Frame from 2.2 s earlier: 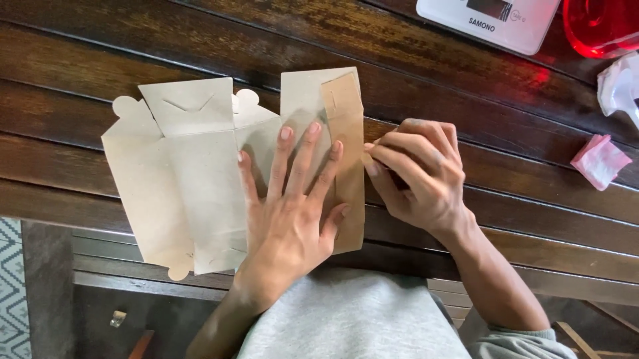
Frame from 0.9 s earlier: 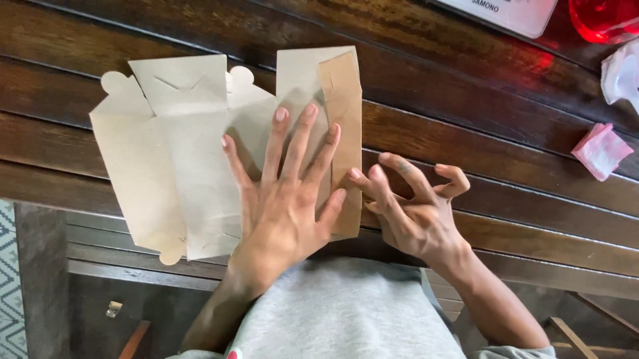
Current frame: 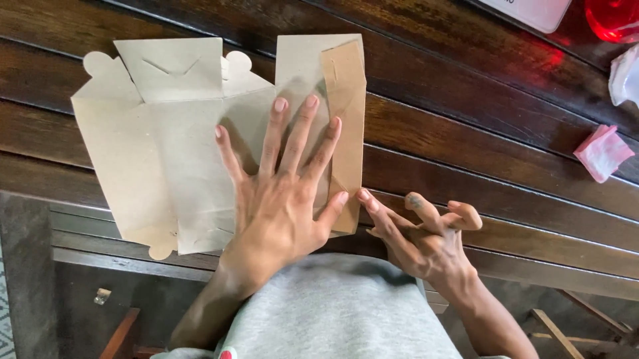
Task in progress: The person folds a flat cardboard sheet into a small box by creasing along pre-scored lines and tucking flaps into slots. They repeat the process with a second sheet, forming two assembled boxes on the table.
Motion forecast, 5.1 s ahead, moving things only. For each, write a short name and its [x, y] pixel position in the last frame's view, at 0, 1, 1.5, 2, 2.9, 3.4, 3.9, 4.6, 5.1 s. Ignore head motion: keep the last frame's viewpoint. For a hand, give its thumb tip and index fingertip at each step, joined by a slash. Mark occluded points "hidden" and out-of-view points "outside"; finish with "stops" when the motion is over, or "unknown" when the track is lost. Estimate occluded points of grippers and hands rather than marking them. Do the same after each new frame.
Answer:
brown cardboard box blank: [232, 148] [231, 146] [230, 148] [230, 148] [236, 155] [253, 153] [288, 156] [268, 172] [244, 168]
left hand: [349, 194]/[339, 114] [341, 195]/[339, 115] [345, 185]/[341, 116] [346, 184]/[342, 116] [345, 194]/[320, 115] [301, 196]/[273, 135] [302, 213]/[295, 134] [309, 217]/[267, 86] [245, 207]/[225, 130]
right hand: [375, 217]/[371, 200] [379, 226]/[371, 203] [373, 227]/[374, 199] [382, 222]/[395, 186] [355, 233]/[385, 163] [376, 189]/[379, 153] [430, 213]/[433, 175] [341, 268]/[322, 225] [293, 276]/[268, 198]

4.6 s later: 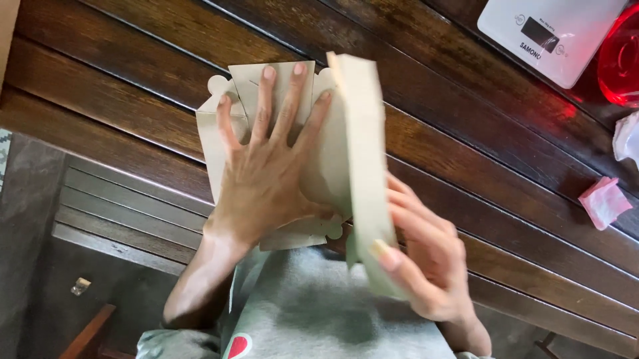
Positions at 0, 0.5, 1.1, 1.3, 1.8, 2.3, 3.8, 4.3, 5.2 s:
brown cardboard box blank: [315, 165] [291, 159] [326, 157] [326, 154] [325, 153] [336, 155] stops
left hand: [333, 218]/[325, 92] [279, 198]/[279, 124] [352, 193]/[339, 137] [357, 199]/[345, 136] [358, 196]/[344, 137] [363, 208]/[349, 137] [383, 179]/[403, 85] [378, 197]/[402, 85] [378, 200]/[401, 89]
right hand: [382, 251]/[363, 216] [329, 259]/[308, 190] [376, 204]/[388, 173] [397, 185]/[411, 159] [390, 110]/[440, 61] [425, 107]/[434, 65] [383, 207]/[408, 138] [379, 225]/[402, 160] [381, 247]/[405, 180]

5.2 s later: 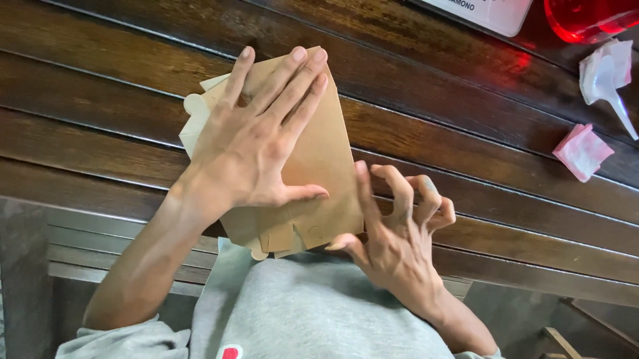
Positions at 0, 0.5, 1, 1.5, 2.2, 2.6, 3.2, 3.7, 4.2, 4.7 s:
right hand: [336, 242]/[355, 167] [338, 238]/[355, 174] [318, 208]/[337, 143] [334, 233]/[354, 159] [337, 245]/[353, 177] [301, 200]/[330, 123] [320, 201]/[342, 129] [302, 159]/[323, 102] [309, 162]/[332, 94] [300, 170]/[331, 95]

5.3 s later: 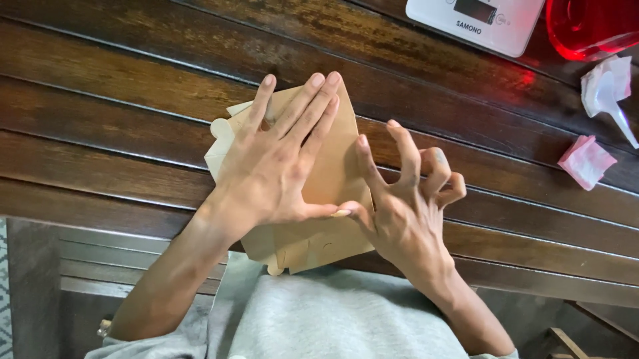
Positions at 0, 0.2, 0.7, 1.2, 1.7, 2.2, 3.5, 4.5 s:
brown cardboard box blank: [294, 176] [293, 175] [293, 173] [295, 175] [296, 170] [356, 145] [357, 151] [339, 145]
left hand: [357, 213]/[338, 90] [349, 215]/[338, 91] [346, 212]/[338, 92] [346, 215]/[336, 88] [279, 230]/[242, 127] [279, 234]/[265, 203] [323, 238]/[335, 236] [246, 257]/[267, 233]
right hand: [340, 210]/[356, 142] [343, 220]/[365, 153] [345, 247]/[373, 188] [354, 273]/[377, 224] [361, 250]/[365, 221] [453, 209]/[454, 208] [419, 196]/[431, 199] [422, 181]/[483, 128]

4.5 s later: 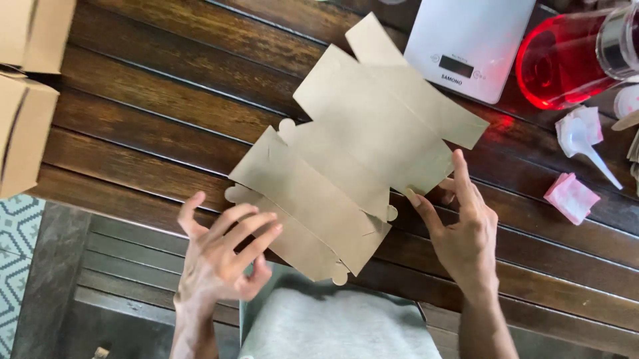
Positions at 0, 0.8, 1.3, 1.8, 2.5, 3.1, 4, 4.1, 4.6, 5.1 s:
brown cardboard box blank: [344, 165] [331, 164] [329, 159] [336, 143] [349, 164] [361, 176] [402, 140] [402, 138] [414, 134] [420, 127]
left hand: [259, 247]/[279, 227] [293, 38]/[296, 40] [304, 56]/[303, 41] [314, 79]/[310, 43] [300, 33]/[294, 26] [286, 21]/[284, 35] [320, 251]/[364, 193] [329, 243]/[363, 197] [365, 210]/[355, 201] [370, 177]/[360, 178]
right hand: [415, 199]/[463, 152] [419, 158]/[427, 159] [413, 153]/[424, 150] [412, 156]/[449, 110] [411, 173]/[453, 120] [447, 148]/[452, 135] [420, 214]/[451, 164] [407, 229]/[428, 174] [398, 216]/[399, 190] [402, 208]/[397, 201]

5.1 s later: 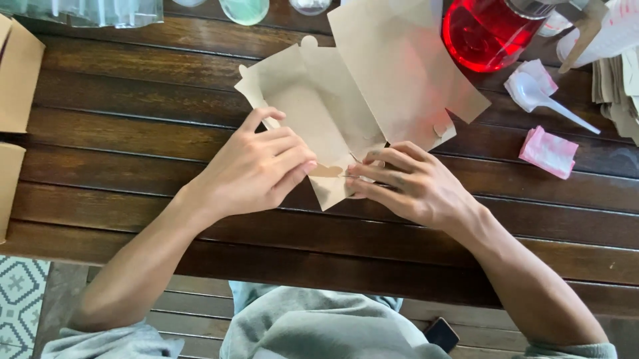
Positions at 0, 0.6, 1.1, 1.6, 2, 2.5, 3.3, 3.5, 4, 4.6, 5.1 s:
brown cardboard box blank: [349, 105] [349, 89] [346, 91] [348, 89] [349, 97] [350, 96] [350, 112] [348, 111] [350, 108] [350, 105] [348, 102]
left hand: [314, 161]/[308, 167] [308, 154]/[315, 153] [326, 168]/[325, 161] [320, 160]/[329, 158] [336, 177]/[334, 177] [332, 166]/[336, 161] [327, 169]/[338, 173] [321, 173]/[335, 175] [317, 179]/[333, 178] [322, 182]/[340, 178] [329, 186]/[339, 182]
right hand: [361, 192]/[351, 183] [375, 162]/[368, 165] [369, 165]/[364, 173] [376, 156]/[373, 156] [370, 157]/[370, 151] [362, 170]/[359, 158] [335, 200]/[337, 194] [344, 197]/[347, 198] [356, 195]/[348, 198] [360, 191]/[352, 194] [347, 195]/[358, 181]

